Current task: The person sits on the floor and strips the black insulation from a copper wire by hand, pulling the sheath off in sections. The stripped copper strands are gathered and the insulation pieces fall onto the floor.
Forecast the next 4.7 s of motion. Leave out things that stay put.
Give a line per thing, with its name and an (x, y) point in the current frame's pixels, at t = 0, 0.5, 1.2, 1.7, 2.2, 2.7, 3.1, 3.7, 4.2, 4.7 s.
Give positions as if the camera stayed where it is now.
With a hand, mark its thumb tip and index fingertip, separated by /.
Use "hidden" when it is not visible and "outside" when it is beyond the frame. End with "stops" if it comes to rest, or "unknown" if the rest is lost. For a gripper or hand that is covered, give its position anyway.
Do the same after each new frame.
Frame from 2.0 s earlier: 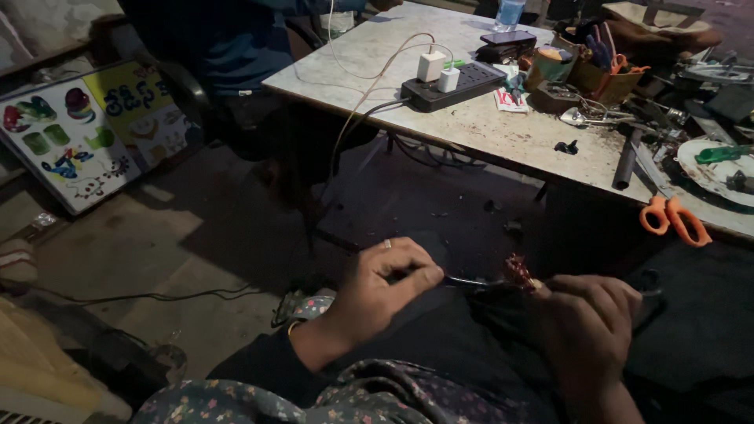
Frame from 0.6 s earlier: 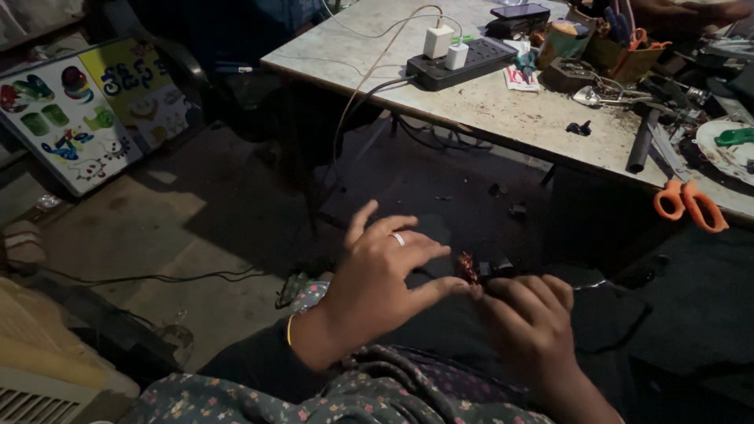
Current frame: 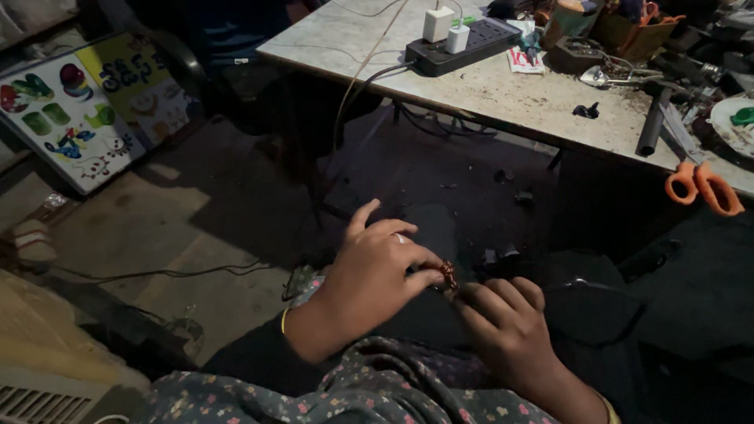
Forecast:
black cable with exposed copper strands: (477, 286) (478, 256) (542, 219) (509, 238) (481, 259) (482, 267) (513, 257) (483, 261) (480, 256) (621, 217)
left hand: (442, 278)/(440, 266) (421, 247)/(439, 223) (459, 348)/(492, 309) (442, 261)/(440, 243) (439, 249)/(433, 239) (456, 269)/(450, 262) (462, 287)/(452, 311) (439, 233)/(437, 239) (426, 224)/(423, 258) (431, 269)/(425, 249)
right hand: (464, 311)/(453, 295) (490, 269)/(490, 265) (550, 234)/(554, 220) (543, 263)/(543, 213) (515, 309)/(491, 258) (511, 291)/(492, 271) (536, 261)/(539, 244) (509, 285)/(509, 273) (518, 271)/(516, 263) (686, 227)/(698, 228)

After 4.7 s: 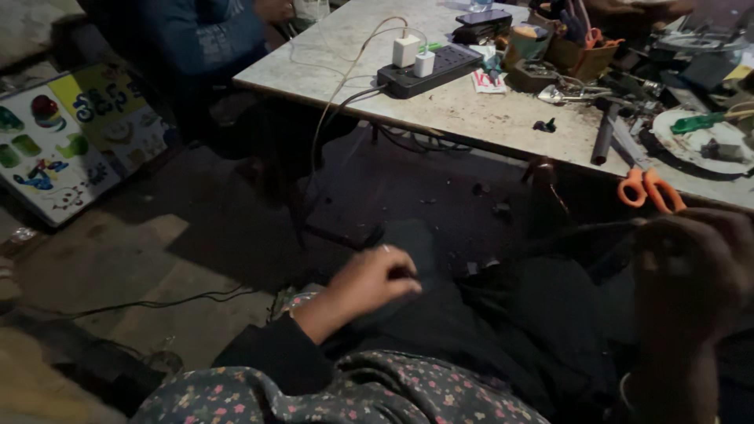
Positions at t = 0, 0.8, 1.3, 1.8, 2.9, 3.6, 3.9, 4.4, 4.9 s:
black cable with exposed copper strands: (595, 227) (545, 229) (530, 236) (546, 260) (539, 269) (560, 304) (543, 298) (558, 312) (491, 263)
left hand: (421, 286)/(414, 268) (424, 239)/(442, 227) (367, 295)/(368, 284) (424, 303)/(420, 294) (369, 254)/(369, 254) (361, 259)/(364, 263) (335, 246)/(343, 251) (317, 253)/(326, 264) (145, 276)/(176, 255)
right hand: (654, 234)/(664, 235) (510, 238)/(514, 214) (455, 305)/(441, 272) (483, 313)/(465, 269) (446, 332)/(429, 311) (463, 318)/(480, 314) (475, 337)/(450, 292) (477, 308)/(482, 301) (500, 270)/(508, 261)

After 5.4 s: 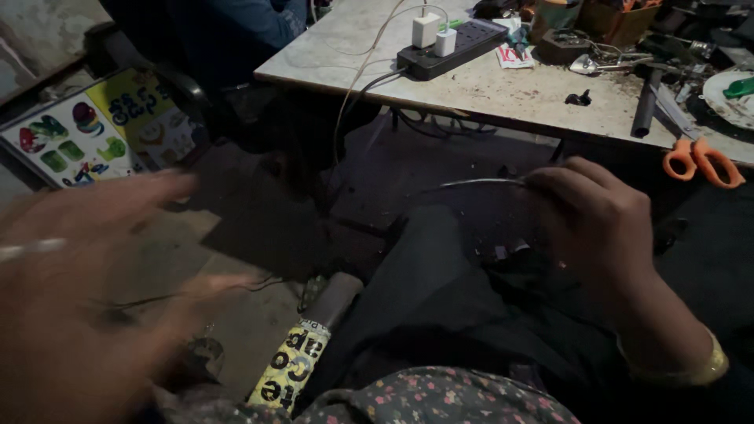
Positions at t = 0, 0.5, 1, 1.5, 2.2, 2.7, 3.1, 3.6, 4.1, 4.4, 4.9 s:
black cable with exposed copper strands: (512, 181) (447, 191) (459, 213) (505, 259) (523, 260) (523, 249) (524, 248) (533, 242) (532, 242) (535, 252) (533, 236)
left hand: (252, 279)/(182, 173) (337, 160)/(342, 151) (311, 166)/(313, 182) (394, 221)/(379, 188) (476, 246)/(474, 267) (460, 235)/(454, 245) (466, 245)/(459, 240) (464, 256)/(458, 242) (475, 235)/(471, 234) (469, 236)/(461, 259) (478, 231)/(473, 226)
right hand: (524, 195)/(529, 179) (598, 200)/(604, 147) (554, 253)/(551, 244) (538, 273)/(542, 267) (559, 276)/(566, 265) (562, 268)/(567, 261) (567, 267)/(572, 260) (571, 255)/(580, 254) (578, 261)/(585, 256) (579, 256)/(594, 260) (568, 267)/(580, 237)

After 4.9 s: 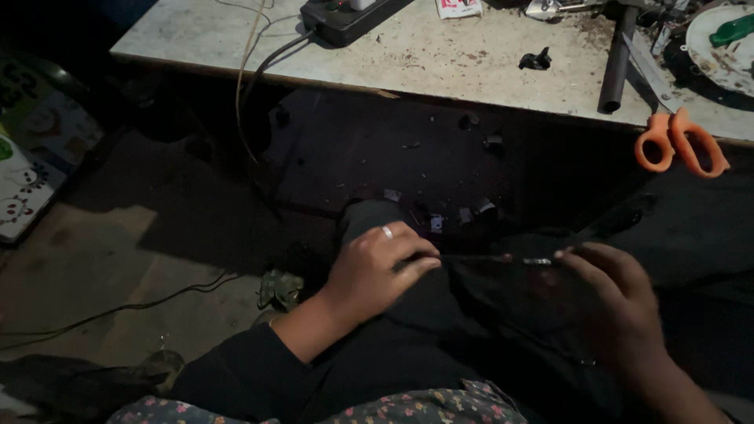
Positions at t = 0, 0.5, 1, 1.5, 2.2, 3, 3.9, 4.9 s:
black cable with exposed copper strands: (509, 259) (485, 279) (487, 286) (491, 291) (481, 277) (507, 242) (506, 241) (479, 247)
left hand: (437, 263)/(432, 254) (432, 264)/(426, 254) (438, 276)/(432, 265) (432, 274)/(428, 305) (438, 243)/(451, 246) (439, 275)/(459, 238) (427, 252)/(425, 241) (420, 238)/(423, 241)
right hand: (553, 286)/(568, 255) (523, 308)/(529, 292) (516, 309)/(514, 294) (542, 291)/(535, 274) (508, 299)/(500, 273) (556, 262)/(548, 246) (591, 270)/(580, 237) (563, 286)/(535, 227)

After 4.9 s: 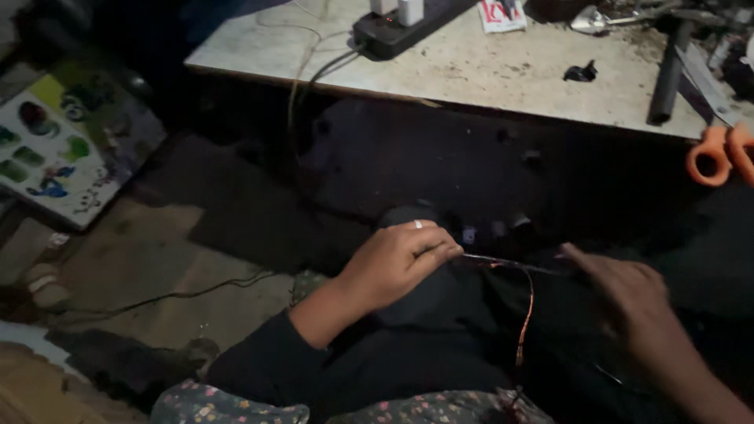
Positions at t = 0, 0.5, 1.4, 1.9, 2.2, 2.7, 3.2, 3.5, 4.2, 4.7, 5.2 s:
black cable with exposed copper strands: (510, 263) (525, 284) (525, 281) (559, 223) (567, 214) (526, 250) (513, 277) (525, 281) (535, 280) (531, 295) (517, 316)
left hand: (453, 249)/(456, 253) (466, 274)/(457, 267) (505, 331)/(533, 322) (515, 350)/(580, 364) (478, 278)/(521, 257) (453, 240)/(446, 223) (465, 254)/(458, 244) (457, 267)/(448, 282) (470, 282)/(463, 281) (451, 265)/(442, 295) (460, 248)/(457, 312)
right hand: (597, 310)/(569, 247) (573, 302)/(562, 282) (569, 302)/(564, 284) (624, 256)/(619, 242) (643, 252)/(635, 239) (598, 290)/(604, 243) (550, 305)/(539, 294) (587, 309)/(581, 284) (594, 306)/(598, 294) (579, 301)/(599, 301) (539, 317)/(548, 314)

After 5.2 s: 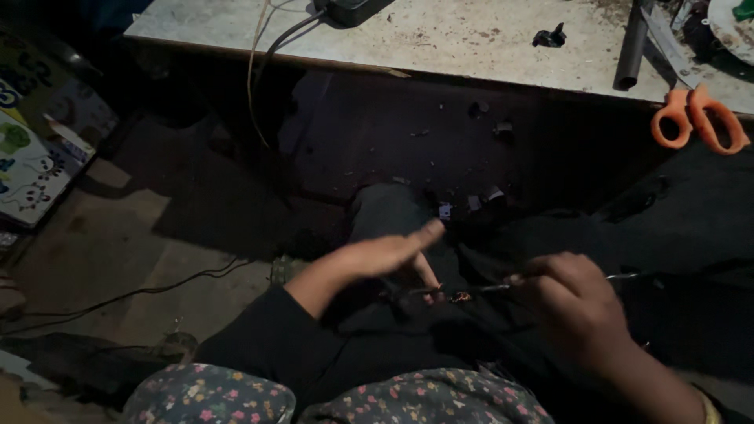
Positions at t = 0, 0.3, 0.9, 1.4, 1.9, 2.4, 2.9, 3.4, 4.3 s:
black cable with exposed copper strands: (495, 287) (493, 271) (512, 203) (516, 197) (497, 193) (503, 246) (508, 253) (531, 294) (507, 214)
left hand: (436, 223)/(436, 288) (452, 223)/(465, 202) (438, 267)/(471, 224) (403, 202)/(402, 191) (415, 224)/(401, 207) (430, 247)/(425, 237) (423, 233)/(401, 273) (449, 242)/(470, 305) (497, 280)/(528, 255)
right hand: (517, 287)/(525, 284) (518, 289)/(519, 270) (543, 217)/(549, 212) (586, 225)/(592, 215) (552, 248)/(550, 202) (560, 262)/(547, 237) (576, 260)/(593, 265) (590, 292)/(613, 306) (536, 230)/(543, 207)

